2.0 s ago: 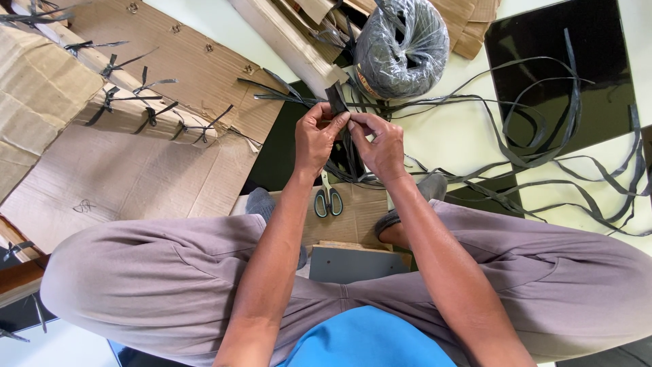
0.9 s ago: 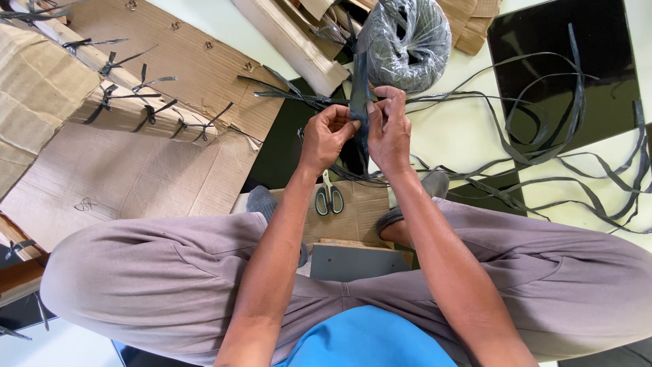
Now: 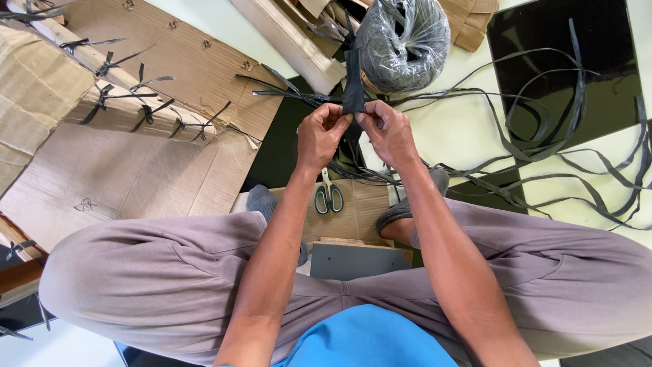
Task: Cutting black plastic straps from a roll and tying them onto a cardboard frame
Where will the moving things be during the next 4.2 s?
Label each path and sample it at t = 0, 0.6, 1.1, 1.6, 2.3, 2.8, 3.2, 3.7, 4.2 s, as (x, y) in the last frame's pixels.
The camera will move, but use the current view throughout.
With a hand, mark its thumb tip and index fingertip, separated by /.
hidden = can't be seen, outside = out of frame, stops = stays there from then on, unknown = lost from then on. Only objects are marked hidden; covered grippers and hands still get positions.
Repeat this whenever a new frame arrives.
black plastic strap: (354, 107) (351, 107) (354, 110) (364, 115) (363, 123) (352, 118) (354, 109) (371, 121) (360, 127)
left hand: (351, 118)/(349, 115) (347, 116)/(347, 118) (348, 118)/(350, 120) (362, 142)/(356, 128) (366, 141)/(366, 129) (356, 123)/(348, 122) (298, 102)/(297, 105) (337, 107)/(333, 103) (349, 117)/(348, 120)
right hand: (361, 116)/(361, 119) (355, 121)/(359, 120) (359, 123)/(362, 120) (373, 112)/(371, 112) (421, 79)/(418, 69) (365, 109)/(363, 113) (434, 84)/(426, 89) (422, 80)/(412, 85) (371, 101)/(367, 89)

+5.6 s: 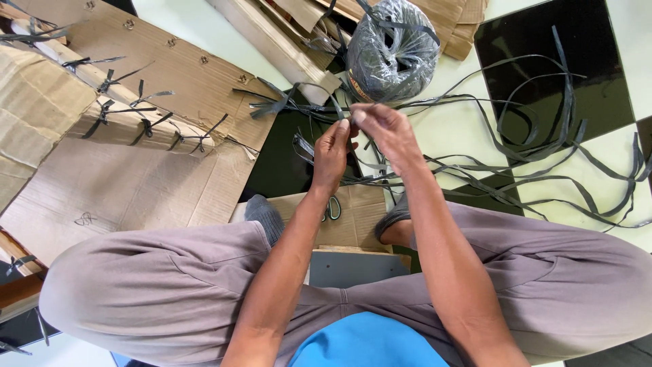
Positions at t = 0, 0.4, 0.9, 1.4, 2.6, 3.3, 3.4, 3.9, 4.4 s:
black plastic strap: (346, 120) (359, 124) (329, 148) (349, 140) (327, 145) (349, 127) (352, 125) (351, 128) (334, 128)
left hand: (344, 124)/(357, 121) (292, 115)/(310, 115) (277, 109)/(299, 110) (259, 106)/(283, 99) (272, 111)/(295, 107) (290, 112)/(301, 95) (346, 115)/(341, 103) (286, 117)/(302, 113) (289, 104)/(316, 108)
right hand: (357, 113)/(352, 109) (430, 90)/(424, 90) (337, 146)/(331, 146) (420, 95)/(418, 100) (329, 143)/(326, 139) (399, 97)/(400, 104) (392, 96)/(393, 103) (441, 82)/(437, 81) (346, 130)/(345, 136)

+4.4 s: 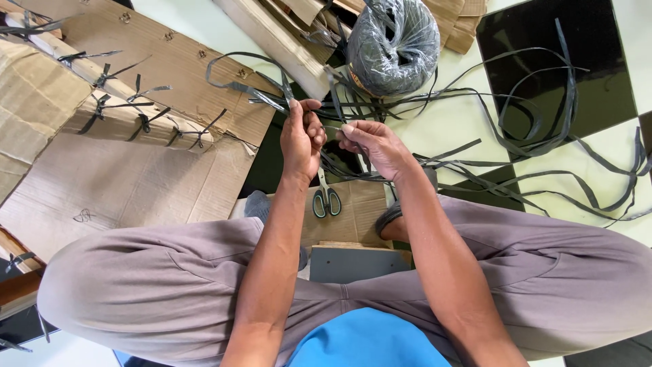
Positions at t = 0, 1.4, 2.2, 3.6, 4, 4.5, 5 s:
black plastic strap: (334, 124) (331, 124) (356, 120) (365, 118) (357, 135) (362, 173) (366, 121)
left hand: (289, 101)/(316, 104) (295, 109)/(315, 104) (340, 119)/(354, 115) (372, 126)/(363, 107) (289, 115)/(302, 112) (266, 109)/(278, 104) (355, 132)/(362, 128)
right hand: (347, 127)/(345, 133) (337, 129)/(334, 119) (402, 94)/(390, 92) (392, 97)/(391, 101) (421, 108)/(419, 110) (455, 92)/(452, 93) (372, 107)/(370, 106)

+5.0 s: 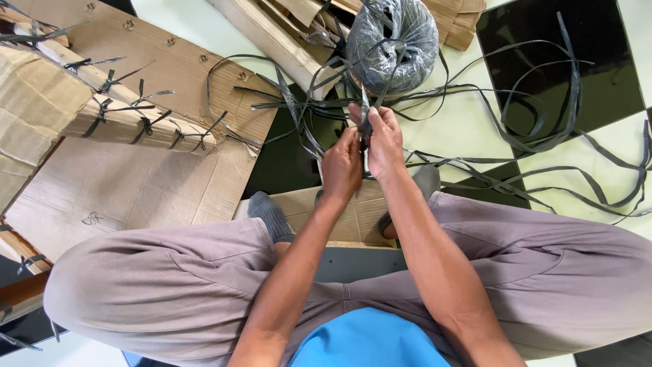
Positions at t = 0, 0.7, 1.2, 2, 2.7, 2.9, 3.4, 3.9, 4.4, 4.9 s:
black plastic strap: (365, 124) (371, 119) (430, 99) (427, 94) (409, 104) stops
black plastic strap: hidden hidden (331, 173) (331, 173) (324, 170) (325, 175) (344, 143) (337, 128) (339, 115) (343, 123)
left hand: (356, 135)/(363, 131) (330, 134)/(339, 137) (259, 133)/(263, 135) (287, 100)/(286, 89) (307, 151)/(295, 147) (306, 152)/(295, 146) (302, 127)/(297, 126) (324, 110)/(316, 113) (338, 110)/(328, 109) (335, 109)/(331, 109)
right hand: (373, 110)/(371, 109) (423, 76)/(419, 89) outside (496, 92)/(496, 95) (339, 185)/(340, 178) (333, 183)/(338, 185) (345, 149)/(345, 151) (349, 141)/(351, 136) (340, 123)/(340, 112) (351, 123)/(347, 120)

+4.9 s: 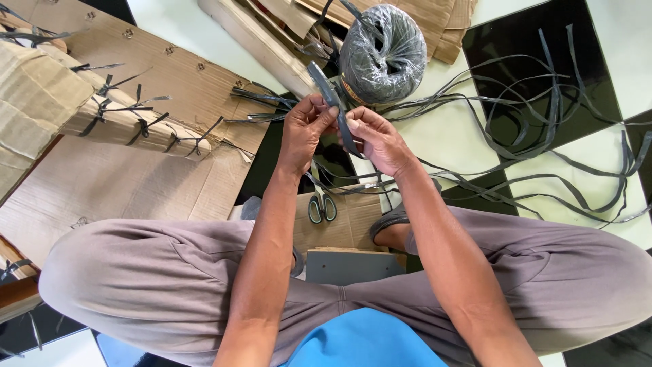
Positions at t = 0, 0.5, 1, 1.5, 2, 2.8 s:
left hand: (335, 108)/(331, 108) (325, 99)/(320, 94) (340, 122)/(337, 114) (337, 125)/(338, 115) (333, 121)/(334, 110) (333, 111)/(326, 101)

